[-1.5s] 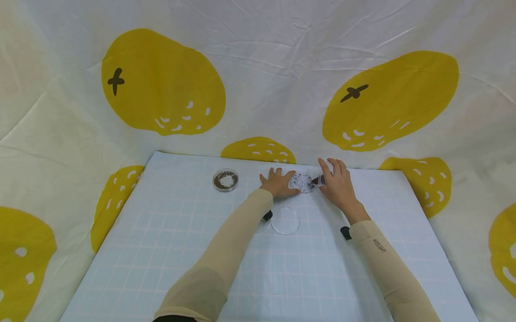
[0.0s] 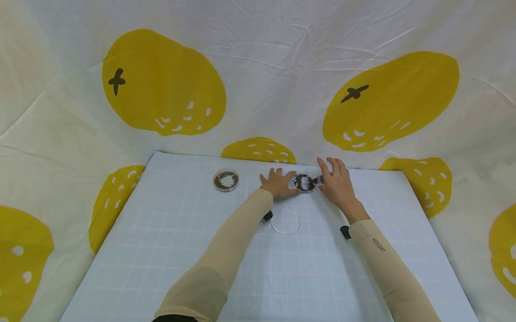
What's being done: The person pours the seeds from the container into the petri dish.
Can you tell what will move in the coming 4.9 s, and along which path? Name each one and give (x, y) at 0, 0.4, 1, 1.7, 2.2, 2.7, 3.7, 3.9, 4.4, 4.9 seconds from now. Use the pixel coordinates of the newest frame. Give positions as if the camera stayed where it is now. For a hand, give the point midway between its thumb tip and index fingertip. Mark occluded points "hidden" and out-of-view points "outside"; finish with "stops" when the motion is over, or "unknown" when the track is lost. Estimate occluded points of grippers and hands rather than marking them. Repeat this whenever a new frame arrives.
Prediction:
clear plastic seed container: (322, 177) (322, 177) (324, 177) (328, 179) (330, 181) (331, 188) (327, 217) (327, 221) stops
right hand: (321, 174) (321, 174) (323, 174) (333, 174) (336, 178) (337, 186) (333, 219) (332, 224) (334, 226) (340, 222)

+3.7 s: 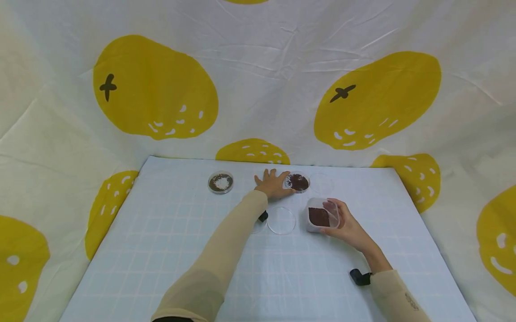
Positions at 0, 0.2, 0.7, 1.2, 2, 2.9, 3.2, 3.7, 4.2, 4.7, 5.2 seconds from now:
right hand: (326, 217) (326, 222) (328, 224) (333, 220) (342, 189) (328, 184) (326, 187) (326, 187) (326, 184) (322, 178) (319, 175)

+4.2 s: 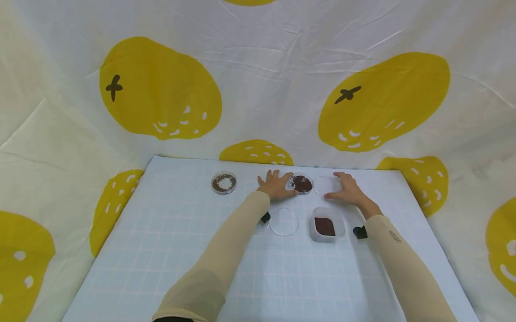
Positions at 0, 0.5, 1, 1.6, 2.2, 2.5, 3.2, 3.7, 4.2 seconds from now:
clear round petri dish lid: (326, 184) (327, 180) (322, 178) (321, 179) (307, 179) (301, 180) (294, 182) stops
right hand: (330, 186) (326, 179) (322, 177) (322, 177) (307, 178) (301, 180) (294, 182) (292, 183) (299, 178)

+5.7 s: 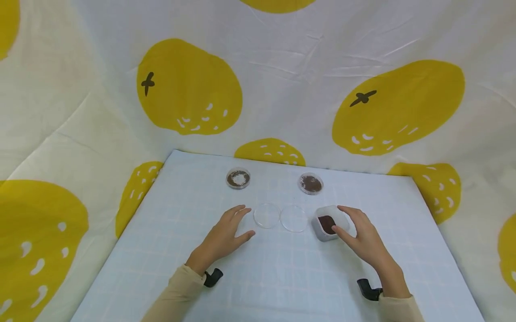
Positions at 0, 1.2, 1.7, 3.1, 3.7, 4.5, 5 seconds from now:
clear plastic seed container: (331, 223) (330, 223) (330, 221) (306, 204) (292, 204) (286, 203) (284, 203)
left hand: (250, 223) (258, 215) (259, 215) unknown
right hand: (337, 219) (335, 221) (334, 220) (308, 204) (295, 204) (287, 204) (284, 203)

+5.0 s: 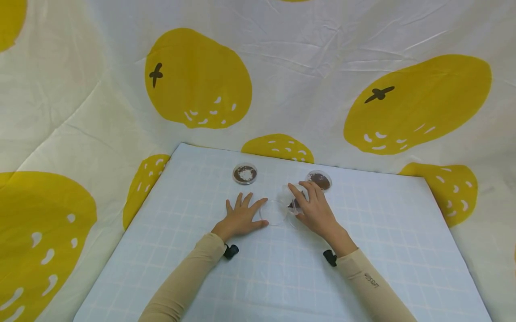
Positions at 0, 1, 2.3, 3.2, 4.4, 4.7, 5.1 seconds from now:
right hand: (292, 202) (291, 202) (289, 202) (287, 202) (289, 200) (293, 198) (302, 195)

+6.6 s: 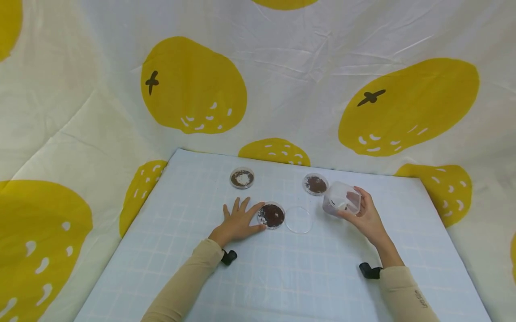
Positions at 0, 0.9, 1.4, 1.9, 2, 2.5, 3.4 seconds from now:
clear plastic seed container: (341, 200) (361, 207) stops
right hand: (349, 200) (370, 207) (370, 208) (383, 197) (378, 197) (338, 204) (307, 217)

